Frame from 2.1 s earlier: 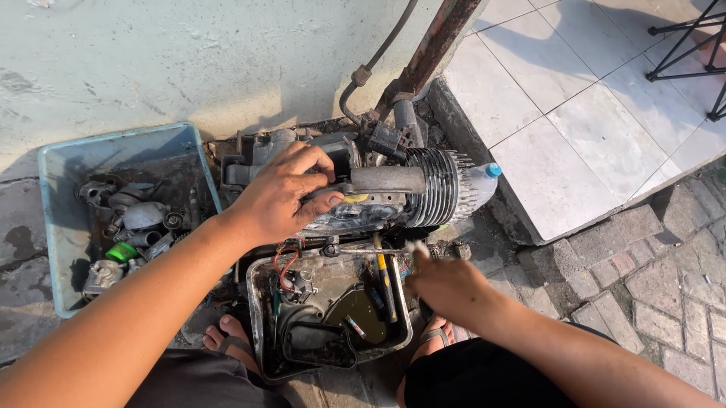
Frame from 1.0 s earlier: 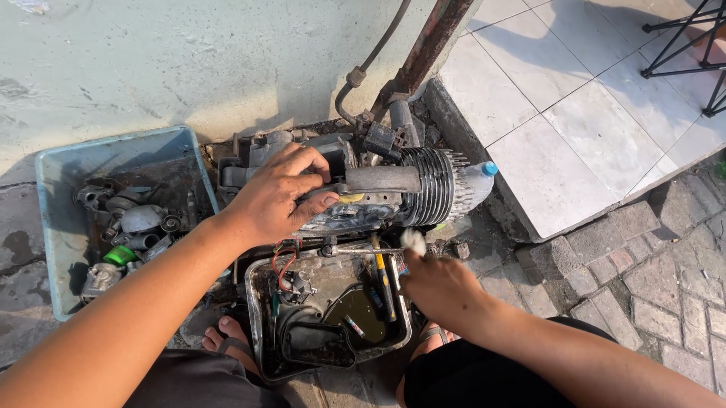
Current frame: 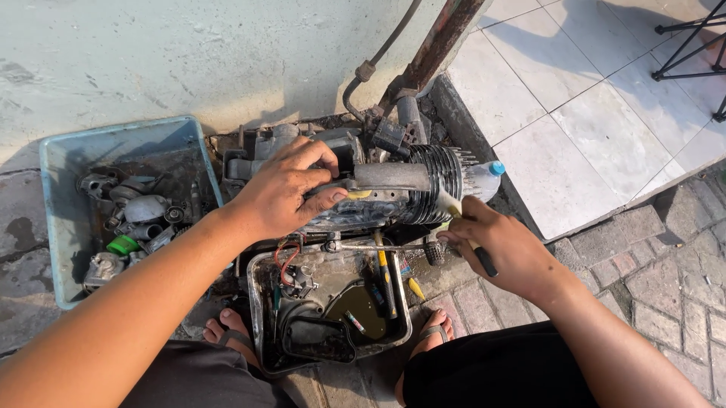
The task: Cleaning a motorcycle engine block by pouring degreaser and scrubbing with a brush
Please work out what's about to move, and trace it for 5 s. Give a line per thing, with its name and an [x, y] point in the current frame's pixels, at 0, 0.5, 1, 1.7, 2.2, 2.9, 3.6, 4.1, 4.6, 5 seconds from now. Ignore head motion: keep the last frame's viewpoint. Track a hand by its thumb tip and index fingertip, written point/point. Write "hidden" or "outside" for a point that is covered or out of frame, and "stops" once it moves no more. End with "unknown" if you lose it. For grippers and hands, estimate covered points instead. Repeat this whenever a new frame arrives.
paintbrush with black-tipped wooden handle: [465, 233] [444, 227] [448, 241] [459, 233] [436, 256] [453, 237] [458, 231] [411, 266] [516, 186] [528, 207]
right hand: [451, 243]/[450, 239] [423, 243]/[436, 242] [437, 249]/[441, 248] [440, 244]/[448, 246] [426, 270]/[435, 258] [432, 245]/[443, 244] [437, 238]/[444, 241] [405, 280]/[404, 281] [495, 185]/[492, 174] [510, 208]/[505, 213]

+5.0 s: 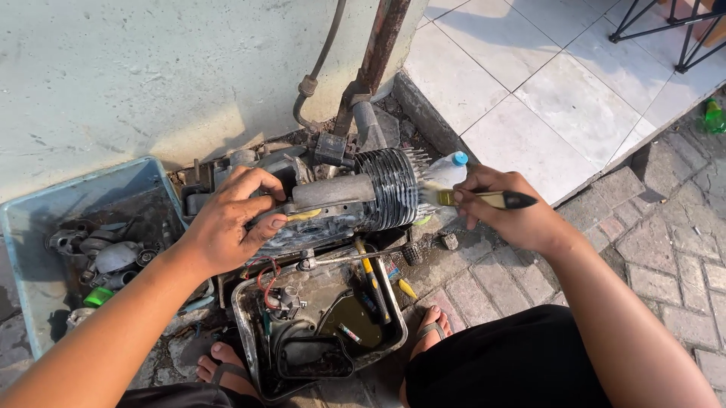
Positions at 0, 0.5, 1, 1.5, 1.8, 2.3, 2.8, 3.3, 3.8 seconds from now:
paintbrush with black-tipped wooden handle: [476, 198] [472, 204] [461, 220] [477, 205] [476, 203] [479, 200] [467, 216] [453, 227] [452, 225]
right hand: [460, 202]/[457, 208] [462, 203]/[461, 212] [449, 222]/[448, 225] [459, 203]/[462, 212] [461, 198]/[461, 209] [457, 197]/[459, 205] [456, 216]/[459, 219] [435, 228]/[436, 232] [438, 228]/[441, 230]

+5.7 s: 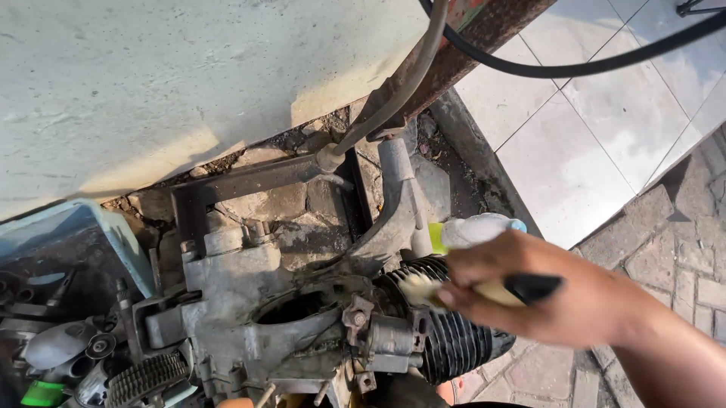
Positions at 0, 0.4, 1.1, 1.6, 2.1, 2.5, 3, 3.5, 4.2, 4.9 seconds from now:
paintbrush with black-tipped wooden handle: [482, 290] [431, 182] [414, 171] [440, 237] [422, 300] [423, 271] [397, 293] [425, 272] [451, 278] [438, 292]
left hand: [303, 377]/[291, 396] outside/[330, 397] [309, 264]/[290, 266] [314, 254]/[294, 256] [312, 254]/[297, 251] [308, 253]/[291, 244] [309, 255]/[294, 247] stops
right hand: [443, 313]/[477, 322] [415, 194]/[445, 202] [400, 172]/[406, 187] [419, 237]/[421, 249] [415, 304]/[424, 305] [418, 278]/[417, 279] [404, 305]/[395, 304] [419, 283]/[421, 279] [428, 274]/[424, 259] [427, 294]/[431, 292]

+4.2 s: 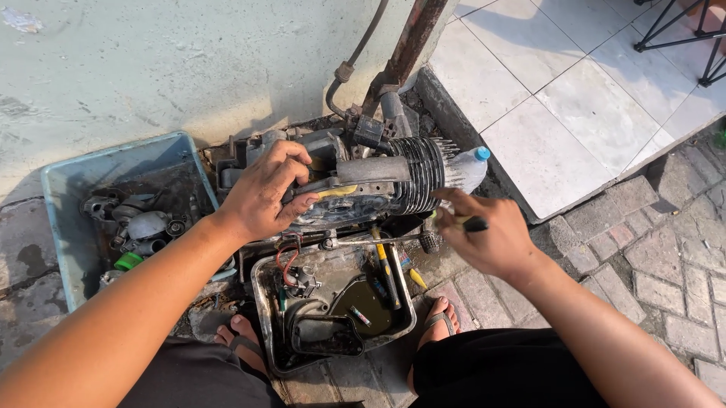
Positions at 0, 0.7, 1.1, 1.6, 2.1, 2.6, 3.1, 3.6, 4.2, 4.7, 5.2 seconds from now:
paintbrush with black-tipped wooden handle: [456, 221] [439, 242] [432, 235] [450, 208] [478, 209] [512, 176] [509, 190] [485, 212] [475, 212] [473, 228] [449, 231]
right hand: [433, 215]/[429, 203] [429, 245]/[432, 243] [432, 243]/[429, 235] [446, 217]/[450, 217] [466, 214]/[463, 213] [503, 176]/[496, 178] [503, 191]/[497, 193] [478, 213]/[477, 220] [471, 210]/[468, 215] [461, 234]/[462, 231] [442, 237]/[441, 227]

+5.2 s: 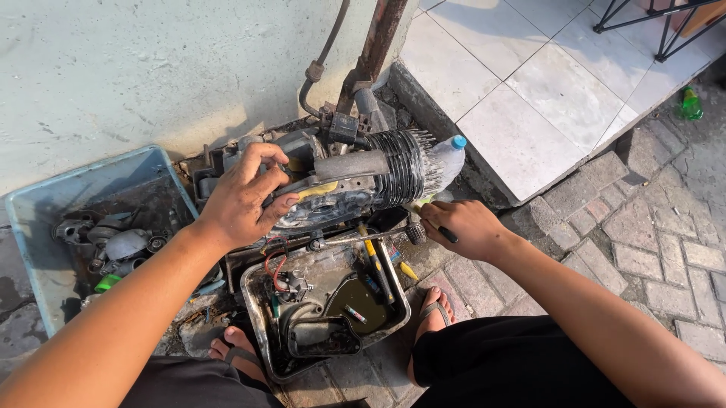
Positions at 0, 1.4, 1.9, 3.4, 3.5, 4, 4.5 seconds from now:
paintbrush with black-tipped wooden handle: [432, 221] [415, 188] [432, 170] [411, 172] [413, 158] [426, 198] [426, 187]
right hand: [426, 227]/[425, 217] [412, 200]/[410, 197] [417, 176]/[414, 178] [396, 162]/[398, 177] [394, 152]/[397, 169] [420, 201]/[418, 208] [416, 198]/[420, 198]

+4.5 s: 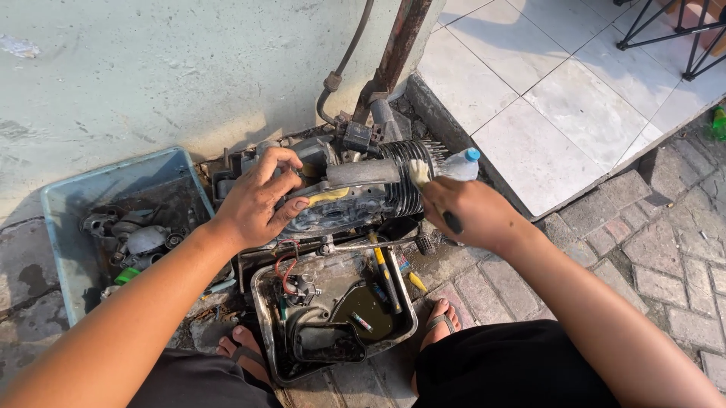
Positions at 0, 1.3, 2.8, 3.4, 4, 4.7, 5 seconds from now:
paintbrush with black-tipped wooden handle: [437, 198] [402, 229] [379, 255] [412, 222] [444, 209] [425, 206] [388, 255]
right hand: [425, 208]/[430, 209] [392, 238]/[398, 233] [378, 261]/[378, 258] [403, 235]/[407, 234] [439, 221]/[438, 208] [418, 223]/[423, 214] [389, 258]/[395, 259]

